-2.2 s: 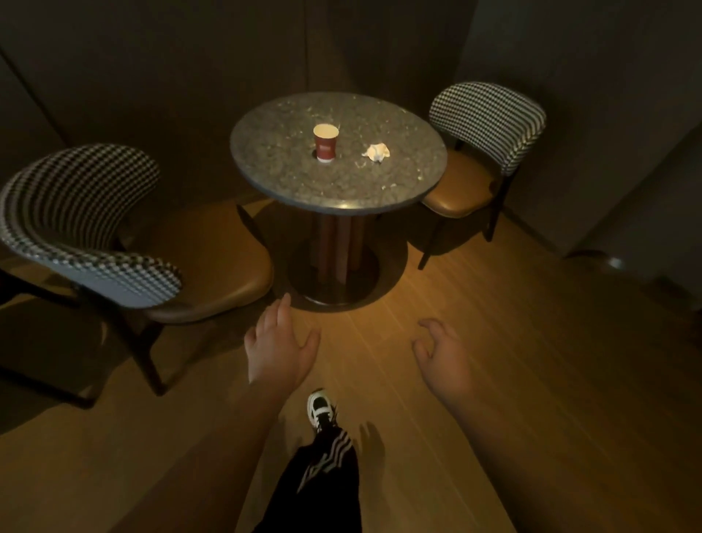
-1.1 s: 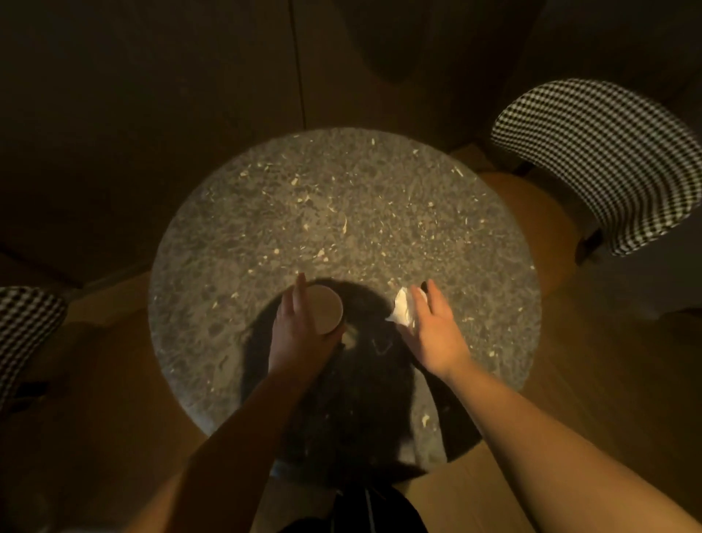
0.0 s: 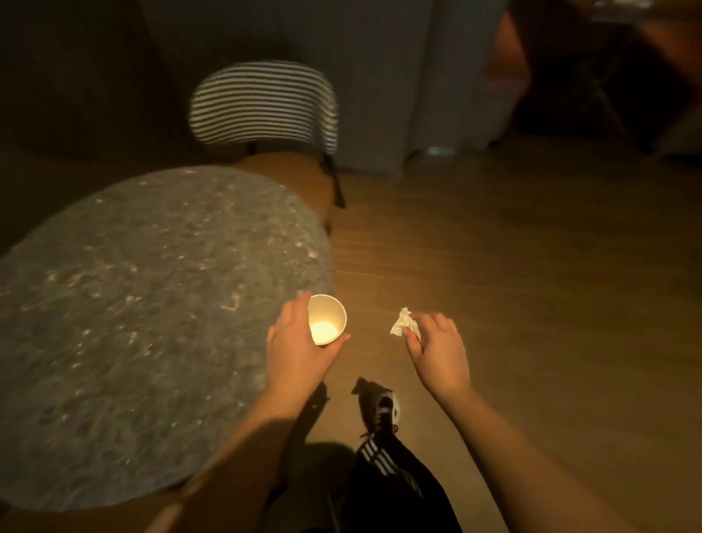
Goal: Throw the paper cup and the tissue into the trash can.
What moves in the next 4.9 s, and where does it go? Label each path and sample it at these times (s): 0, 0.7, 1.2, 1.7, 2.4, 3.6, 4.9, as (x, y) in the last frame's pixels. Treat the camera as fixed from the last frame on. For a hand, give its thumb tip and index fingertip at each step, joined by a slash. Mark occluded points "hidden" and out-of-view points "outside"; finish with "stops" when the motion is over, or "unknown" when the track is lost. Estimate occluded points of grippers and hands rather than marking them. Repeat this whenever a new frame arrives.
red paper cup: (326, 320) outside hidden hidden hidden hidden hidden
crumpled white tissue: (405, 323) outside hidden hidden hidden hidden hidden
left hand: (348, 333)/(310, 292) outside unknown
right hand: (406, 327)/(412, 319) outside unknown

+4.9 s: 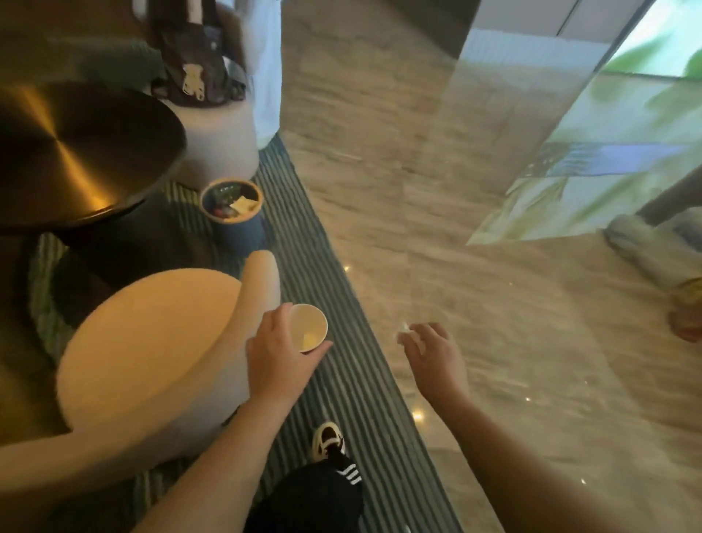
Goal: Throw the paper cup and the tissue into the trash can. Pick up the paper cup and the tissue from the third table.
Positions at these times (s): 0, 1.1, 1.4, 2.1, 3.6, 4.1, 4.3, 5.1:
red paper cup: (307, 327) (260, 131) (250, 135) (221, 164) hidden hidden hidden hidden
crumpled white tissue: (406, 333) (298, 104) (281, 103) (234, 144) hidden hidden hidden hidden
left hand: (331, 341)/(297, 305) (276, 131)/(243, 126) (264, 130)/(234, 135) (237, 165)/(209, 163) (348, 134)/(369, 156) (401, 283)/(431, 322) (419, 353)/(456, 407) unknown
right hand: (402, 334)/(405, 327) (298, 101)/(297, 106) (281, 100)/(279, 104) (232, 141)/(229, 144) (301, 137)/(289, 153) (333, 289)/(315, 311) (338, 347)/(318, 375) unknown

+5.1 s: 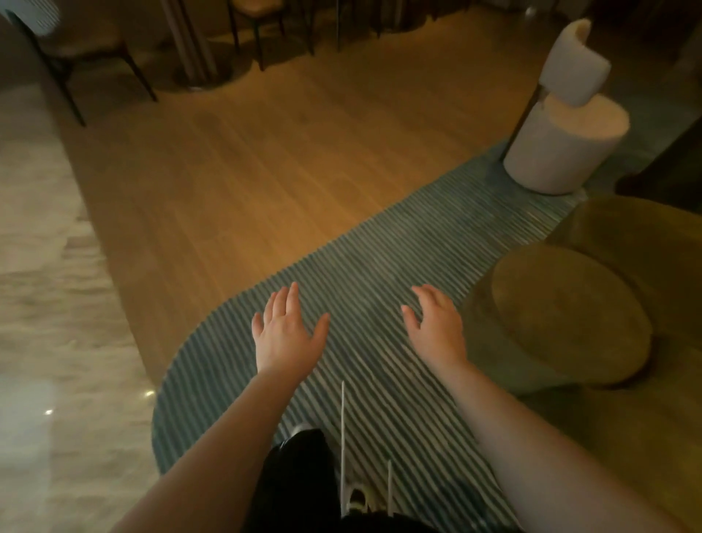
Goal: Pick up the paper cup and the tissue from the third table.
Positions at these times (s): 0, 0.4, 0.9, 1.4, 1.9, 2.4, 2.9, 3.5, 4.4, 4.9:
left hand: (326, 311)/(291, 280) (337, 142)/(321, 124) (379, 57)/(371, 50) (434, 1)/outside outside outside outside outside outside outside
right hand: (405, 304)/(414, 288) (388, 147)/(397, 144) (416, 65)/(424, 66) (467, 16)/(474, 18) outside outside outside outside outside outside

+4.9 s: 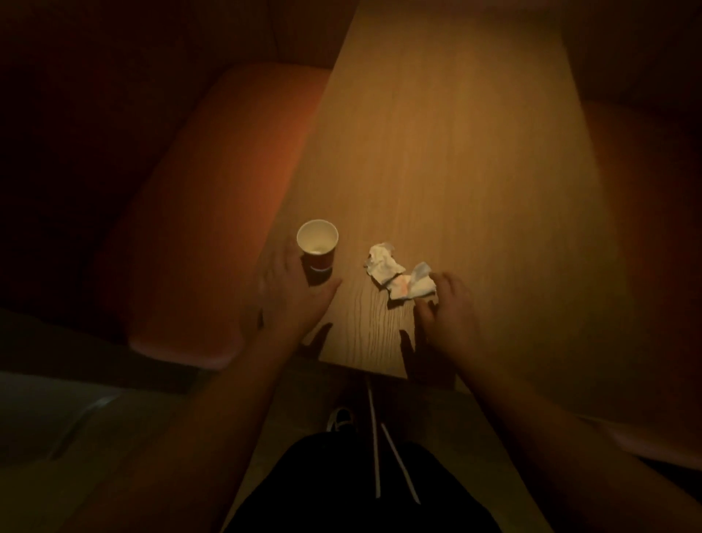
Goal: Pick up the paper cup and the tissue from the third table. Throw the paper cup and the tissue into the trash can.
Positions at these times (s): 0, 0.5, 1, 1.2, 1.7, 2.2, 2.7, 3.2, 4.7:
red paper cup: (318, 244) (326, 240) (336, 250) (343, 253) (353, 259) (459, 255) (589, 429) outside hidden
bunch of crumpled white tissues: (399, 275) (379, 274) (414, 278) (407, 288) (409, 283) (512, 299) outside outside hidden
left hand: (340, 274)/(289, 233) (346, 251)/(311, 215) (355, 259)/(323, 224) (362, 263)/(331, 227) (372, 268)/(342, 231) (472, 272)/(462, 225) (578, 461)/(620, 406) outside unknown
right hand: (418, 297)/(433, 272) (382, 285)/(373, 249) (420, 251)/(417, 235) (411, 278)/(412, 254) (411, 283)/(416, 269) (518, 297)/(522, 289) outside outside unknown

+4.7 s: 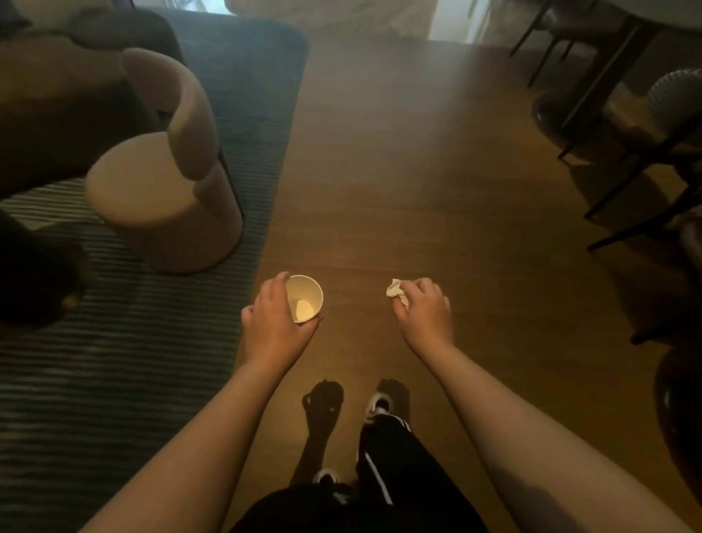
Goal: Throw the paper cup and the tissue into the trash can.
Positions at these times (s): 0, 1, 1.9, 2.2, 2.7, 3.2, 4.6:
red paper cup: (304, 299) (308, 45) outside outside outside outside outside
bunch of crumpled white tissues: (396, 291) (357, 45) outside outside outside outside outside
left hand: (321, 312)/(287, 271) (318, 48)/(298, 32) outside outside outside outside outside
right hand: (396, 295)/(396, 288) (357, 44)/(358, 48) outside outside outside outside outside

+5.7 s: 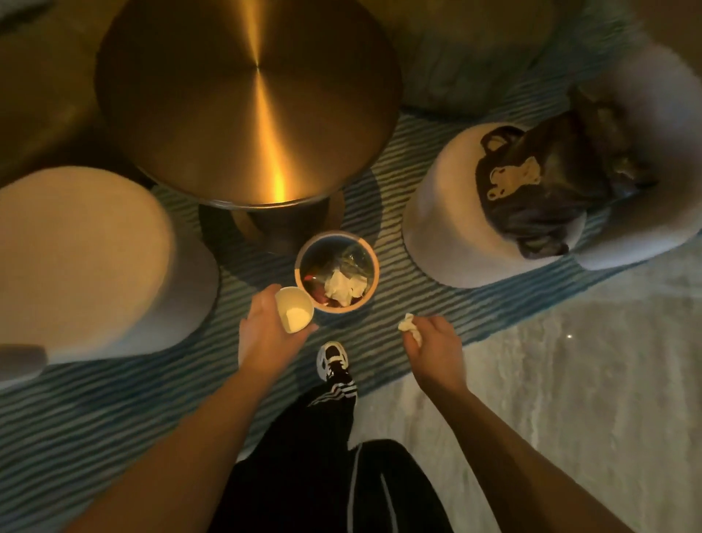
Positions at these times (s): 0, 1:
red paper cup: (294, 310) (332, 273)
bunch of crumpled white tissues: (409, 326) (352, 259)
left hand: (316, 324)/(280, 287) (325, 283)/(284, 274)
right hand: (407, 332)/(408, 321) (347, 260)/(351, 240)

